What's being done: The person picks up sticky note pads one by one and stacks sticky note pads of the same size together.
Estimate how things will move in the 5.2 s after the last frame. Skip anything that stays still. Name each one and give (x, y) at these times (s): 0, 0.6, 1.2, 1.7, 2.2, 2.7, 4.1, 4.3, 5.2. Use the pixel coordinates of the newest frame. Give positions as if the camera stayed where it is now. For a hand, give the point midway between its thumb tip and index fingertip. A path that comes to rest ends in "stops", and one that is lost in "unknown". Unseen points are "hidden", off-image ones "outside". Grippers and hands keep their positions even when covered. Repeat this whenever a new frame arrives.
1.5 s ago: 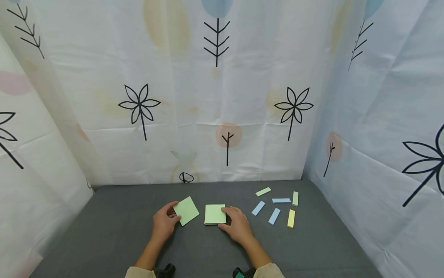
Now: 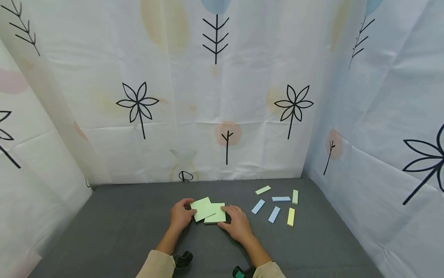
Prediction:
green square sticky note pad: (203, 209) (208, 210) (214, 211) stops
left hand: (193, 206) (199, 206) (204, 207) (206, 208) (206, 212) (206, 212) (206, 213) stops

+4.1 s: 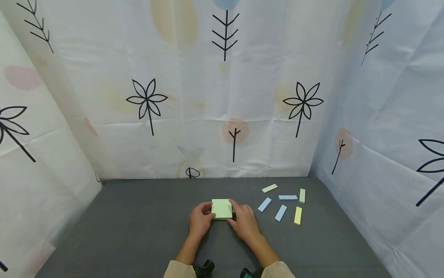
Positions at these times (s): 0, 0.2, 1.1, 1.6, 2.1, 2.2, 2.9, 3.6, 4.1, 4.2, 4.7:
right hand: (228, 212) (227, 212) (226, 217) (225, 216) (225, 216) (226, 216) (226, 216) (227, 217) (245, 213) (251, 211) (262, 207)

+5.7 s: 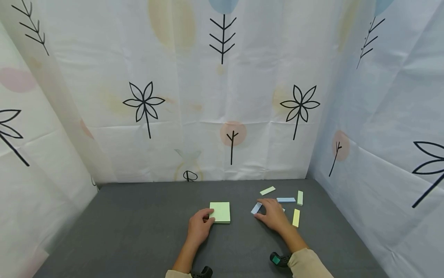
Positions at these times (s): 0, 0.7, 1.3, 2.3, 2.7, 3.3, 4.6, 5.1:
narrow blue sticky note pad: (256, 208) (244, 211) (243, 210) (244, 210) (244, 211) (247, 212) stops
left hand: (213, 217) (213, 217) (212, 217) (213, 217) (213, 216) (213, 217) (214, 213) (233, 215)
right hand: (256, 209) (244, 212) (242, 217) (243, 217) (243, 213) (246, 212) (255, 220) (260, 221)

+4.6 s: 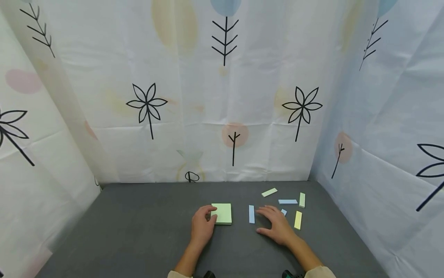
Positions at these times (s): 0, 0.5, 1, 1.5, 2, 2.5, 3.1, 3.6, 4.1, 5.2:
narrow blue sticky note pad: (284, 212) (284, 212) (284, 212) (284, 212) (284, 212) (284, 212) (278, 218) (277, 217) (274, 214) (272, 210)
left hand: (215, 214) (235, 216) (250, 221) stops
right hand: (256, 222) (261, 222) (267, 221) (269, 222) (268, 221) (270, 220) (280, 221) (279, 220) (275, 216) (272, 215)

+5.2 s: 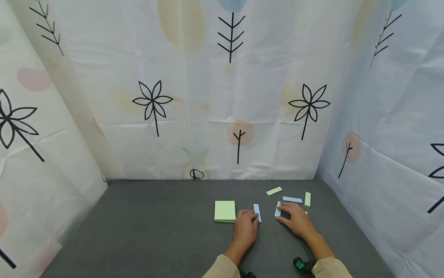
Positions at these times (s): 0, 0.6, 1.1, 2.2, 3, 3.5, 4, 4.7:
narrow blue sticky note pad: (278, 209) (279, 209) (279, 209) (279, 210) (276, 212) (273, 210) (264, 212) (263, 213)
right hand: (277, 214) (278, 215) (278, 215) (281, 207) (277, 209) (274, 205) (265, 207) (263, 208)

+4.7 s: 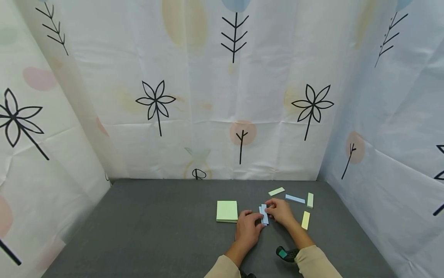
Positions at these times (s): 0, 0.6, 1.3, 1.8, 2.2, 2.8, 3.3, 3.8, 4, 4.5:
right hand: (265, 209) (263, 209) (263, 209) (263, 210) (263, 210) (270, 209) (291, 217) (304, 224) (304, 222) (297, 217)

